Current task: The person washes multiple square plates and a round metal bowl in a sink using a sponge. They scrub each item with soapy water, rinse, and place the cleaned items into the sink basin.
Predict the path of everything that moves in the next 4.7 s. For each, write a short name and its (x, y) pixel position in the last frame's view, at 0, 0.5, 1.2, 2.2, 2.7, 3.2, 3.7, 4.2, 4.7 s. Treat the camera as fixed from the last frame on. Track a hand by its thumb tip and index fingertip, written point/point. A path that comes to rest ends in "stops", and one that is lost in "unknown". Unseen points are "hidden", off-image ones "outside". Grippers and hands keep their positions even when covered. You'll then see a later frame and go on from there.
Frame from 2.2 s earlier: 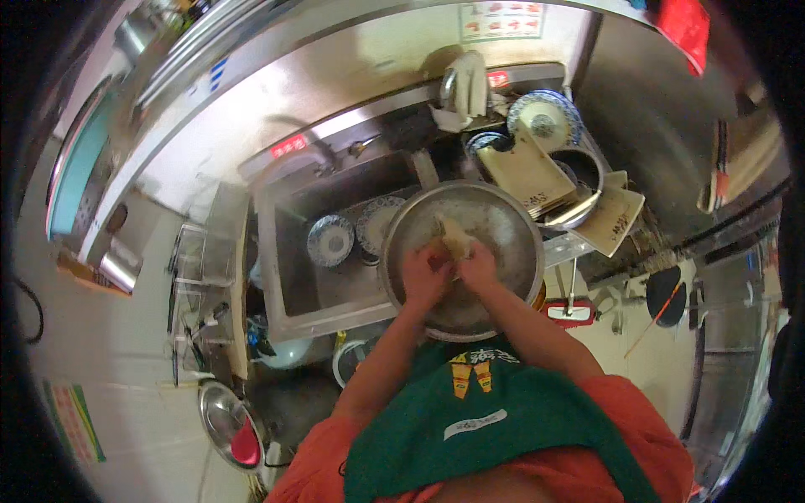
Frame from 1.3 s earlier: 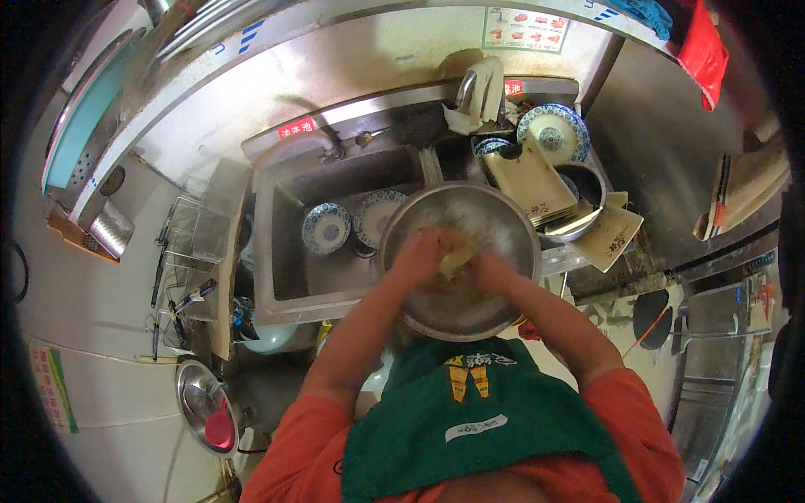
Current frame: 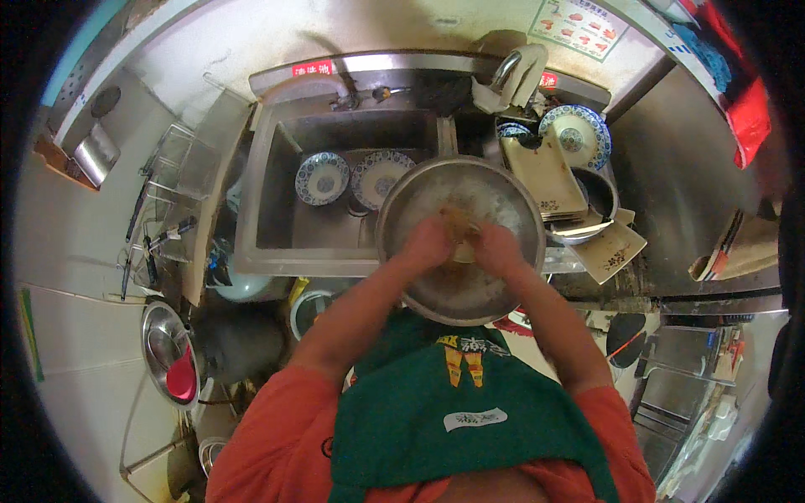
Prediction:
small round yellow dish: (464, 244) (467, 225) (331, 230) hidden hidden hidden hidden hidden hidden
brown scrubbing sponge: (458, 224) (454, 234) (448, 249) stops
cream rectangular plate with flower print: (579, 230) (579, 230) (579, 230) (579, 230) (581, 223) (582, 226) (636, 208) (486, 220) (445, 233)
left hand: (454, 240)/(453, 231) (452, 226)/(444, 217) (326, 247)/(321, 242) (365, 255)/(359, 255) (353, 254)/(347, 252) (344, 251)/(339, 247) (348, 249)/(351, 251) (364, 252)/(361, 257) (365, 250)/(361, 245)
right hand: (472, 239)/(473, 234) (483, 224)/(481, 214) (542, 257)/(547, 246) (524, 259)/(531, 251) (534, 251)/(536, 247) (577, 235)/(587, 243) (663, 235)/(662, 244) (510, 231)/(522, 238) (483, 244)/(490, 246)

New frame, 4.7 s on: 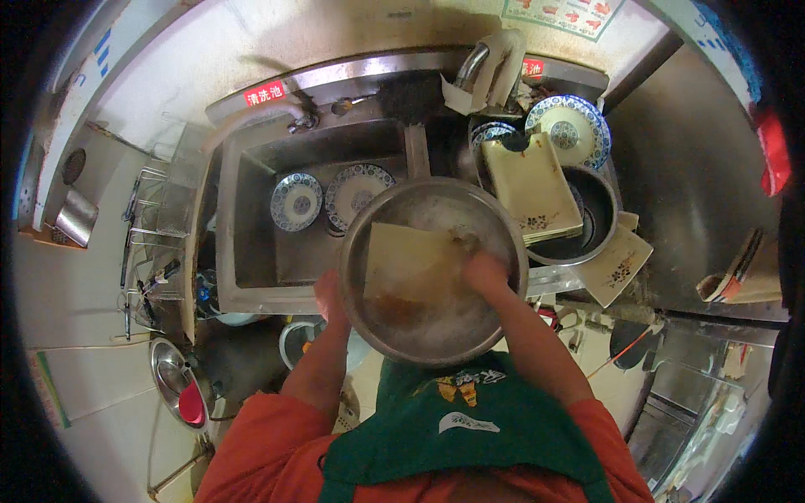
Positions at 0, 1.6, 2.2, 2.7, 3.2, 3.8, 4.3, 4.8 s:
brown scrubbing sponge: (394, 306) (487, 254) (465, 257) (442, 238) (472, 234) (432, 231) (429, 220) (442, 233)
cream rectangular plate with flower print: (418, 264) (460, 275) (479, 275) (466, 281) (453, 266) (466, 265) (461, 223) (455, 249)
left hand: (344, 276)/(341, 270) (490, 284)/(495, 261) (469, 291)/(476, 260) (455, 271)/(457, 252) (488, 253)/(491, 229) (441, 243)/(419, 219) (438, 226)/(438, 223) (448, 250)/(438, 233)
right hand: (466, 264)/(475, 262) (509, 245)/(491, 249) (514, 248)/(492, 248) (502, 260)/(482, 259) (502, 250)/(489, 238) (511, 271)/(503, 234) (468, 254)/(474, 227) (488, 246)/(485, 230)

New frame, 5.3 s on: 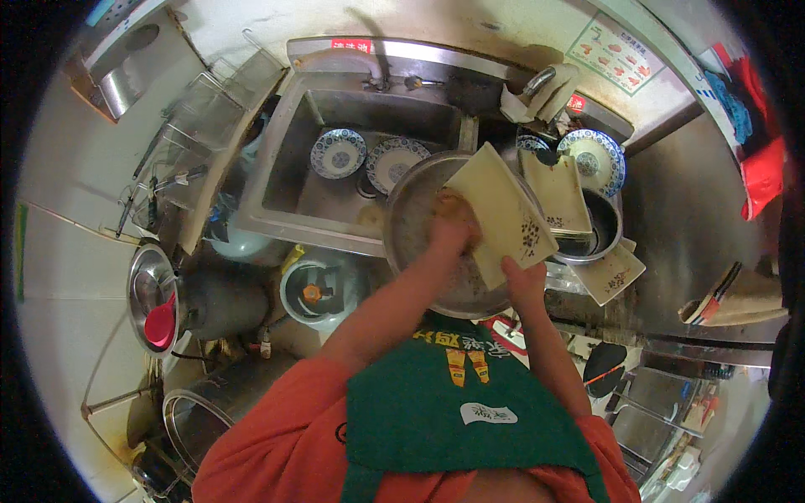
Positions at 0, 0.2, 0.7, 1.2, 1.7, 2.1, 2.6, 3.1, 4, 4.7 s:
brown scrubbing sponge: (453, 211) (426, 202) (491, 238) (450, 201) (421, 180) (489, 238) (510, 239) (446, 213) (438, 219) (438, 219)
cream rectangular plate with flower print: (499, 214) (500, 239) (481, 241) (506, 246) (473, 207) (506, 236) (499, 241) (524, 233) (324, 193) (337, 201)
left hand: (468, 211)/(458, 206) (444, 202)/(430, 195) (518, 257)/(510, 226) (456, 203)/(447, 194) (431, 203)/(431, 184) (479, 257)/(483, 236) (529, 243)/(533, 224) (420, 196)/(422, 180) (393, 230)/(391, 233) (378, 241)/(377, 239)
right hand: (506, 256)/(509, 245) (507, 283)/(507, 267) (508, 262)/(501, 254) (533, 274)/(530, 255) (491, 244)/(499, 238) (516, 233)/(502, 231) (514, 269)/(513, 253) (562, 267)/(563, 254) (341, 188)/(338, 183) (468, 170)/(464, 164)

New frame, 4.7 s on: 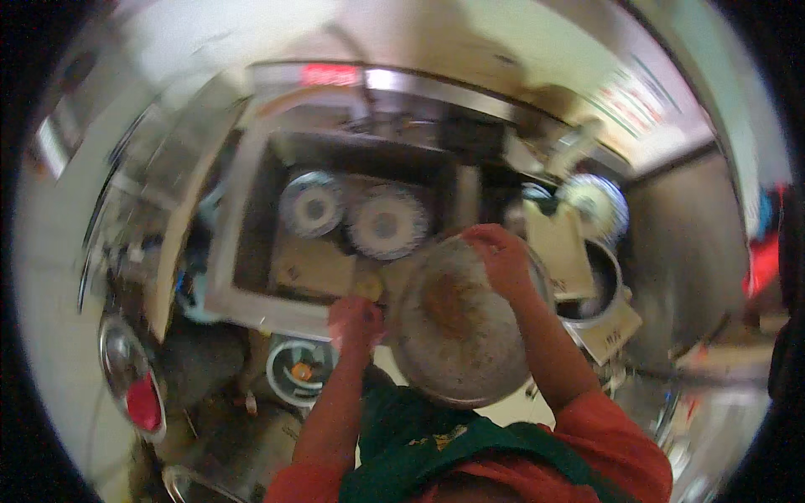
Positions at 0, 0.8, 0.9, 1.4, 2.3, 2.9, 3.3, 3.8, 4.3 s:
brown scrubbing sponge: (447, 302) (447, 302) (447, 302) (447, 302) (447, 302) (447, 302) (447, 302) (431, 290) (450, 295)
large cream rectangular plate with flower print: (558, 249) (558, 249) (558, 249) (564, 245) (606, 283) (536, 321) (513, 319) (521, 321) (546, 338)
stack of dirty cream rectangular plates: hidden (551, 263) (551, 263) (554, 258) (602, 292) (536, 329) (514, 331) (524, 344) (552, 372)
left hand: (368, 314)/(366, 311) (336, 296)/(338, 300) (336, 296)/(338, 301) (341, 300)/(338, 300) (353, 305)/(348, 304) (356, 305)/(353, 304) (360, 299)/(354, 297) (420, 322)/(420, 297) (453, 313)/(455, 295)
right hand: (476, 246)/(472, 238) (555, 293)/(555, 291) (559, 289)/(559, 288) (555, 268)/(554, 268) (637, 327)/(633, 304) (578, 321)/(582, 290) (554, 312)/(562, 301) (575, 308)/(580, 306) (581, 327)/(580, 315)

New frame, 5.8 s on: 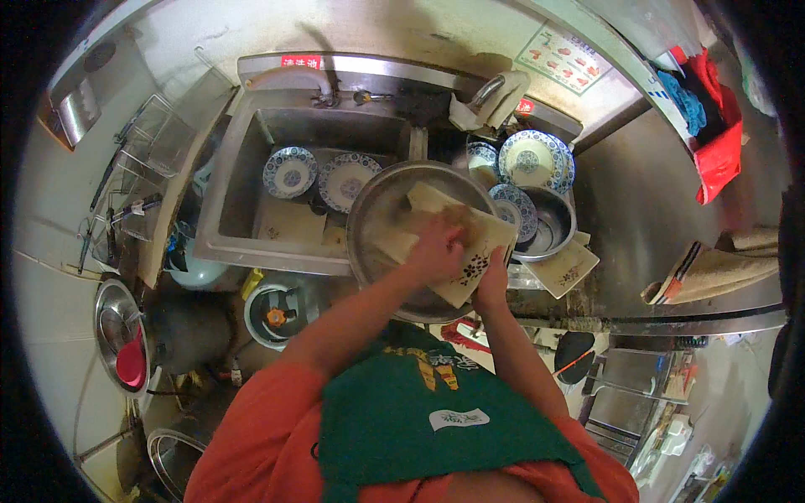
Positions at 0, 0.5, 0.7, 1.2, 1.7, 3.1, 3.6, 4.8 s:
brown scrubbing sponge: (458, 223) (424, 219) (471, 242) (464, 239) (400, 210) (414, 214) (423, 233) hidden
large cream rectangular plate with flower print: (453, 241) (455, 241) (444, 234) (455, 232) (484, 230) (466, 250) (483, 243) (486, 217)
left hand: (456, 241)/(462, 226) (423, 230)/(430, 212) (462, 265)/(470, 249) (463, 269)/(468, 245) (418, 227)/(401, 209) (422, 236)/(416, 220) (422, 250)/(420, 227) (428, 219)/(425, 201)
right hand: (499, 247)/(482, 238) (487, 245)/(479, 241) (495, 229)/(479, 227) (501, 224)/(492, 223) (523, 247)/(523, 237) (487, 283)/(486, 260) (518, 270)/(514, 245) (521, 260)/(524, 236)

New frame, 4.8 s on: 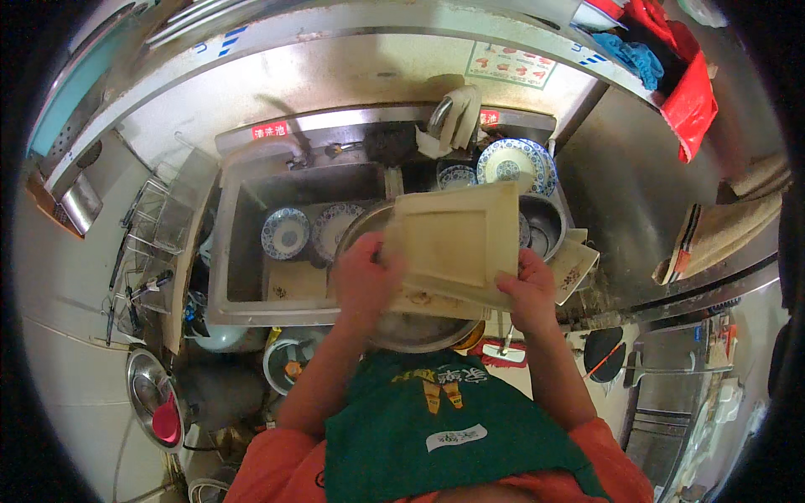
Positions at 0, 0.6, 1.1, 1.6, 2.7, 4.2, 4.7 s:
large cream rectangular plate with flower print: (453, 245) (435, 262) (440, 252) (365, 243) (291, 284) stops
left hand: (398, 260)/(393, 243) (390, 210)/(386, 197) (383, 260)/(384, 239) (348, 298)/(358, 298) (324, 257)/(324, 251) (386, 310)/(383, 294) (387, 311)/(384, 293)
right hand: (497, 279)/(497, 254) (473, 306)/(475, 283) (481, 307)/(474, 284) (432, 284)/(419, 274) (504, 296)/(507, 284) (496, 307)/(492, 298) (498, 290)/(503, 275)

